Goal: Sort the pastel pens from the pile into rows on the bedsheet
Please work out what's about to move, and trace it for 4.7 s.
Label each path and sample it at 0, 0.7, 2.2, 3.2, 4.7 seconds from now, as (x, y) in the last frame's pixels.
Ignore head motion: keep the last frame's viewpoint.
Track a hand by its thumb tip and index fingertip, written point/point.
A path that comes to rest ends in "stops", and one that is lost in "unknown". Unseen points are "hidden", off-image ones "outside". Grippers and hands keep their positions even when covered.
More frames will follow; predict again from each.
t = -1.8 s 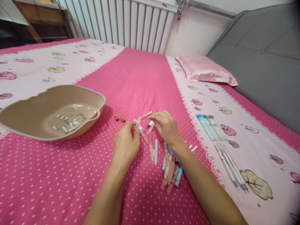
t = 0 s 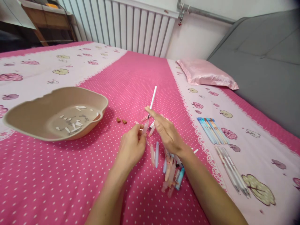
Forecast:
translucent pink pen grip section: (146, 127) (143, 124) (132, 121) (124, 119) (124, 120)
white pen refill: (153, 100) (146, 113) (132, 109) (122, 107) (122, 108)
left hand: (145, 133)/(148, 131) (144, 129)/(146, 125) (134, 126)/(136, 120) (127, 125)/(127, 118) (128, 125)/(128, 120)
right hand: (155, 122)/(146, 107) (152, 129)/(140, 118) (158, 128)/(152, 126) (148, 135)/(139, 130) (150, 130)/(144, 119)

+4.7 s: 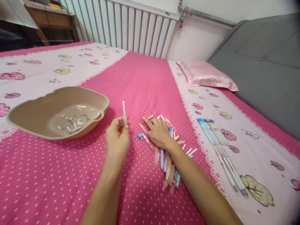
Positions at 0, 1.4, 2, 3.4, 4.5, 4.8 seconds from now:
translucent pink pen grip section: (125, 119) (147, 131) (149, 131) (153, 130) stops
white pen refill: (124, 108) (153, 121) (155, 123) hidden hidden hidden
pink printed pen barrel: (150, 117) (175, 104) (165, 107) (161, 108) stops
left hand: (129, 125)/(128, 119) (146, 133)/(150, 132) (148, 135)/(152, 134) (156, 132)/(162, 132) (160, 136)/(157, 134) (160, 135)/(160, 133)
right hand: (150, 130)/(144, 119) (170, 107)/(169, 105) (160, 113)/(160, 111) (157, 117)/(152, 111) (153, 124)/(158, 119) (155, 121)/(153, 113)

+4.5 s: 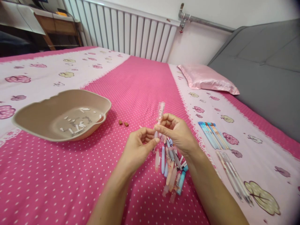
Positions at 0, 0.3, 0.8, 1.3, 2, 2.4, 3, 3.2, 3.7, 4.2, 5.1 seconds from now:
right hand: (154, 127)/(159, 122) (156, 124)/(155, 116) (158, 125)/(153, 114) (157, 125)/(155, 114) (155, 126)/(154, 115) (158, 123)/(154, 113) (156, 125)/(156, 114) (159, 122)/(154, 113) (156, 125)/(155, 114) (156, 127)/(153, 115) (156, 125)/(153, 116)

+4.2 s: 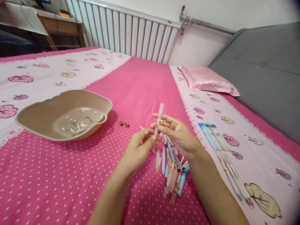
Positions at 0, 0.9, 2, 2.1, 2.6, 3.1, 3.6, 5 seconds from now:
translucent pink pen grip section: (156, 133) (156, 134) (157, 140) (157, 140) (156, 134) (154, 133) (137, 130) hidden
pink printed pen barrel: (160, 114) (161, 115) (161, 115) (161, 115) (161, 115) (160, 116) (139, 109) (249, 177)
left hand: (160, 136)/(163, 136) (159, 136)/(164, 139) (160, 133)/(167, 143) (163, 134)/(168, 143) (163, 135)/(163, 141) (160, 136)/(158, 136) (148, 128)/(137, 129) (104, 221)/(99, 182)
right hand: (157, 128)/(154, 116) (157, 126)/(155, 116) (159, 126)/(155, 117) (159, 126)/(155, 117) (156, 128)/(155, 119) (153, 128)/(154, 118) (141, 148)/(141, 133) (264, 191)/(259, 189)

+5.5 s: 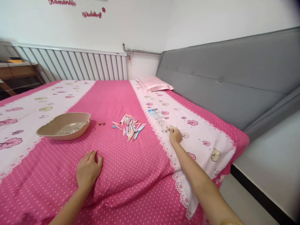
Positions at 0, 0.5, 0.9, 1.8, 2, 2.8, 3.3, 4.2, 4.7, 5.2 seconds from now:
right hand: (172, 128)/(171, 128) (171, 129)/(171, 127) (170, 129)/(169, 126) (166, 131)/(167, 128) (167, 132)/(168, 131) (167, 131)/(168, 132) (169, 131)/(168, 132) (170, 130)/(169, 129) stops

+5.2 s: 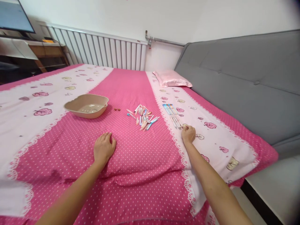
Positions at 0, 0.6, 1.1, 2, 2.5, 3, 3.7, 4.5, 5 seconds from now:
translucent peach-pink pen grip section: (137, 121) (137, 121) (137, 121) (137, 121) (137, 120) (136, 118) (139, 109) stops
white pen refill: hidden hidden hidden (150, 118) (150, 118) (150, 111) (149, 97) (146, 99) (144, 101)
left hand: (113, 138)/(111, 133) (113, 139)/(111, 134) (113, 139)/(111, 134) (137, 109)/(136, 111) (138, 119)/(137, 120) (135, 121)/(135, 122) (140, 111)/(142, 109) (141, 110)/(143, 108) (143, 110)/(143, 109)
right hand: (186, 127)/(185, 126) (186, 128)/(185, 127) (186, 128)/(185, 127) (155, 106)/(154, 105) (151, 116)/(155, 118) unknown

